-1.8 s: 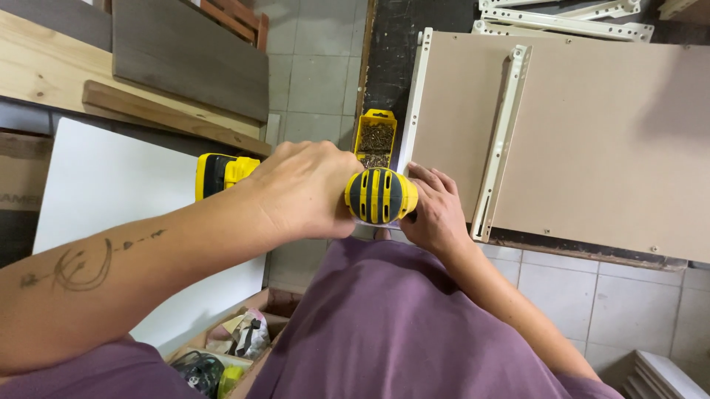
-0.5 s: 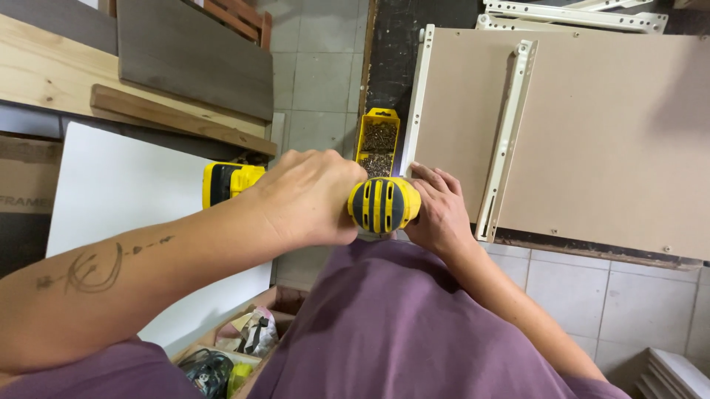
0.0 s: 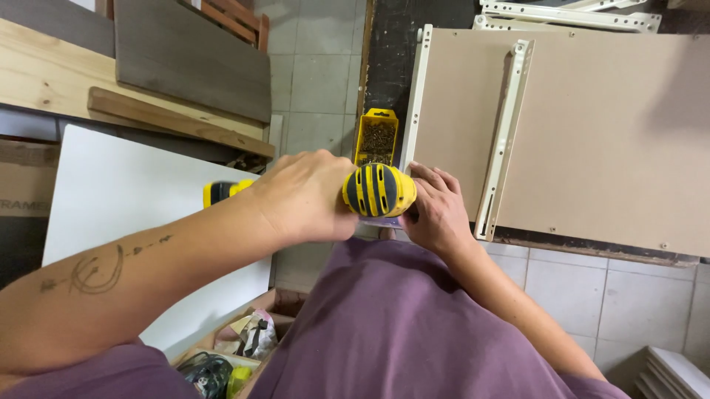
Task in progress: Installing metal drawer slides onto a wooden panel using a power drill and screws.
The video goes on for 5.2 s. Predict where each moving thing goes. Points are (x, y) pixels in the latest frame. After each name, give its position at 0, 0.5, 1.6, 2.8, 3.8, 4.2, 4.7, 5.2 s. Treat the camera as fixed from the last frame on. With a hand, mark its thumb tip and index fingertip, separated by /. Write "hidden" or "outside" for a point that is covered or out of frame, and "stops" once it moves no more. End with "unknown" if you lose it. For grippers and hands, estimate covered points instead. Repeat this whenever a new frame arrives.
yellow cordless drill: (375, 191) (284, 203) (227, 206) (260, 199) (348, 46) outside outside outside
left hand: (346, 213)/(340, 212) (270, 236)/(257, 227) (242, 228)/(232, 235) (284, 217)/(282, 221) (347, 84)/(344, 71) outside outside outside
right hand: (405, 211)/(404, 188) (397, 215)/(398, 190) (381, 169)/(379, 174) (407, 127)/(397, 119) (431, 47)/(424, 42) (424, 50)/(416, 38) (427, 40)/(421, 39) (426, 39)/(422, 37)

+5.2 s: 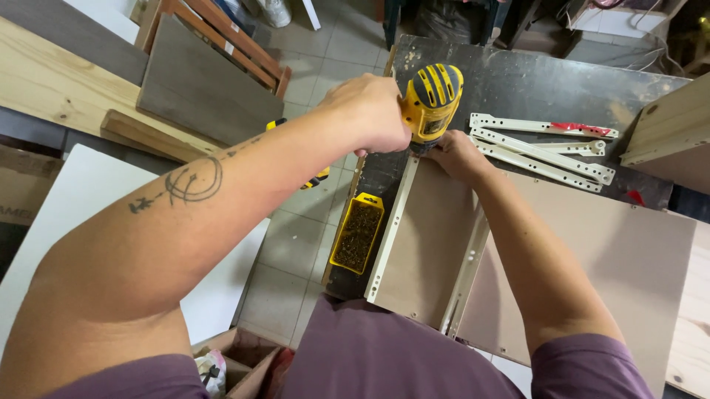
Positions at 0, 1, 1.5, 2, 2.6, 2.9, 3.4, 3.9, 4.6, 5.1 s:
yellow cordless drill: (429, 104) (430, 107) (430, 107) (427, 106) (426, 108) (420, 107) (401, 103) (388, 100) (221, 277) (220, 288)
left hand: (400, 134)/(396, 129) (400, 131)/(388, 143) (399, 132)/(387, 141) (394, 130)/(384, 141) (397, 134)/(383, 148) (391, 132)/(383, 146) (384, 149)/(381, 130) (377, 153)/(369, 134) (243, 303)/(227, 324) (238, 312)/(225, 336)
right hand: (419, 154)/(416, 150) (414, 164)/(414, 147) (414, 165)/(414, 148) (417, 167)/(416, 147) (417, 170)/(420, 146) (416, 171)/(417, 148) (412, 174)/(423, 155) (411, 170)/(417, 155) (375, 217)/(367, 214) (373, 218)/(371, 220)

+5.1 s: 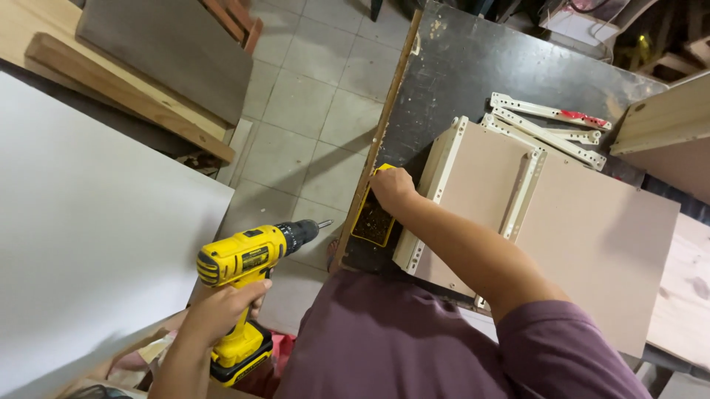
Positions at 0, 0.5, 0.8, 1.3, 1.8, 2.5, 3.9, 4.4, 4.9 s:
yellow cordless drill: (246, 257) (252, 249) (255, 243) (271, 234) (293, 234) (333, 239) (358, 212) (351, 215) (358, 253)
small screw: hidden hidden hidden hidden (457, 190) (506, 209) (465, 255) (470, 248) (477, 239)
left hand: (269, 284)/(256, 309) (275, 278)/(265, 286) (276, 272)/(268, 277) (290, 271)/(277, 291) (320, 267)/(322, 254) (362, 274)/(365, 264) (387, 244)/(367, 272) (383, 249)/(367, 274) (370, 284)/(379, 266)
right hand: (387, 189)/(383, 191) (388, 193)/(387, 196) (386, 191)/(384, 191) (392, 189)/(385, 189) (464, 199)/(466, 194) (509, 209)/(505, 205) (491, 245)/(497, 233) (462, 249)/(462, 256) (469, 241)/(482, 231)

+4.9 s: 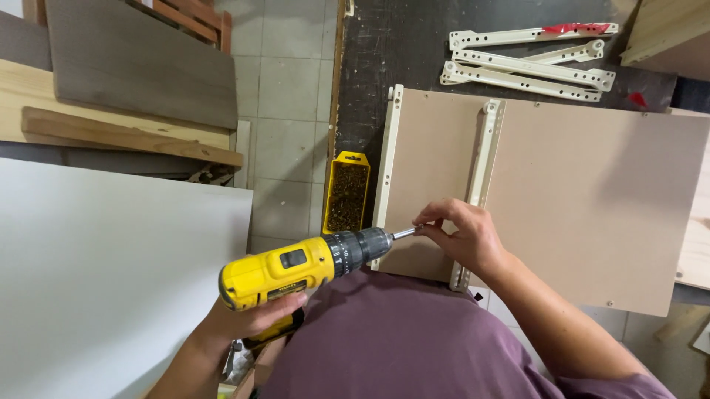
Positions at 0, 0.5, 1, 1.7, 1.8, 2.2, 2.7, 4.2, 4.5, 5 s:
yellow cordless drill: (286, 273) (301, 278) (338, 199) (371, 180) (370, 180) (368, 178) (373, 185) (371, 167) (365, 166) (356, 161)
left hand: (304, 301)/(310, 281) (312, 303)/(309, 295) (337, 214)/(302, 231) (346, 202)/(338, 204) (344, 201)/(338, 204) (343, 202)/(337, 202) (345, 206)/(339, 215) (351, 193)/(344, 201) (340, 195)/(339, 205) (344, 191)/(344, 201)
right hand: (415, 229)/(423, 218) (408, 225)/(408, 212) (386, 174)/(386, 160) (390, 169)/(395, 162) (389, 169)/(394, 162) (390, 168)/(395, 161) (416, 122)/(399, 97) (353, 194)/(339, 184) (349, 188)/(337, 182) (344, 187)/(331, 180)

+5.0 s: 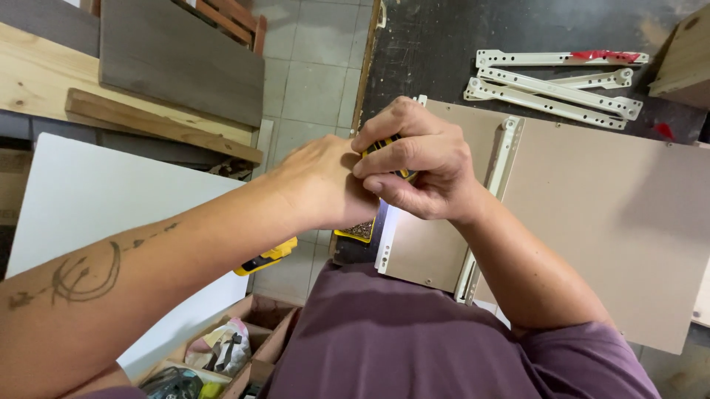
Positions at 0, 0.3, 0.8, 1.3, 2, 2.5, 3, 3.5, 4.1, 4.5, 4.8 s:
yellow cordless drill: (386, 152) (387, 149) (379, 164) (310, 139) (357, 87) (376, 97) (365, 102) stops
white metal drawer slide: (494, 186) (494, 186) (494, 186) (494, 186) (470, 212) (515, 238) (704, 287) outside outside outside (696, 234)
left hand: (365, 187)/(363, 198) (366, 186)/(368, 196) (367, 207)/(353, 223) (323, 192)/(324, 196) (385, 104)/(367, 73) (399, 114)/(385, 90) (339, 152)/(326, 123) (578, 291)/(592, 289) (591, 315)/(601, 312) (335, 235)/(338, 232) (344, 222)/(357, 208)
right hand: (369, 180)/(356, 174) (372, 176)/(361, 170) (418, 135)/(415, 115) (397, 246)/(398, 190) (487, 244)/(510, 245) (533, 261)/(515, 271) (630, 285)/(589, 284) (686, 280)/(659, 286) (670, 270)/(680, 247) (700, 283)/(702, 265) (683, 280)/(688, 262)

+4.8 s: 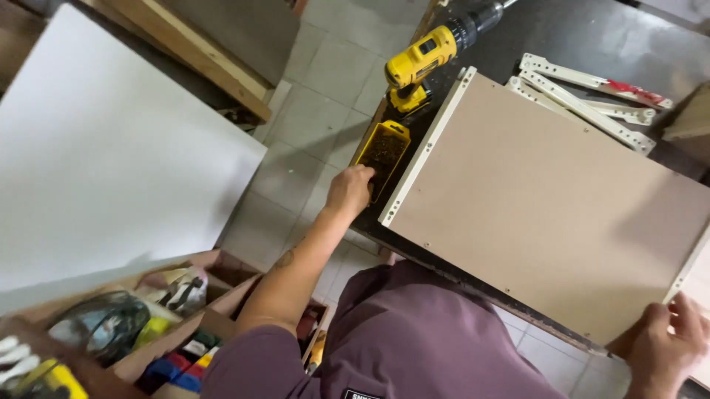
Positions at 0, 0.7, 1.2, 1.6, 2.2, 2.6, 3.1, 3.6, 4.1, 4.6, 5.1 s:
white metal drawer slide: (690, 262) (690, 256) (708, 272) outside outside outside outside outside outside outside outside
left hand: (357, 183)/(373, 173) (366, 183)/(375, 180) (400, 169)/(403, 169) (527, 223)/(534, 221) (532, 227)/(537, 220) (544, 224)/(548, 223) (600, 259)/(588, 261) (619, 329)/(619, 323) (649, 365)/(659, 362) (651, 359)/(664, 359) (651, 359)/(666, 360)
right hand: (659, 308)/(668, 293) (658, 310)/(675, 298) (657, 307)/(671, 295) (637, 327)/(671, 306) (604, 365)/(659, 318) (611, 363)/(659, 327) (640, 369)/(670, 342) (641, 368)/(667, 346) (646, 370)/(669, 351) (650, 371)/(661, 358) (653, 373)/(662, 357)

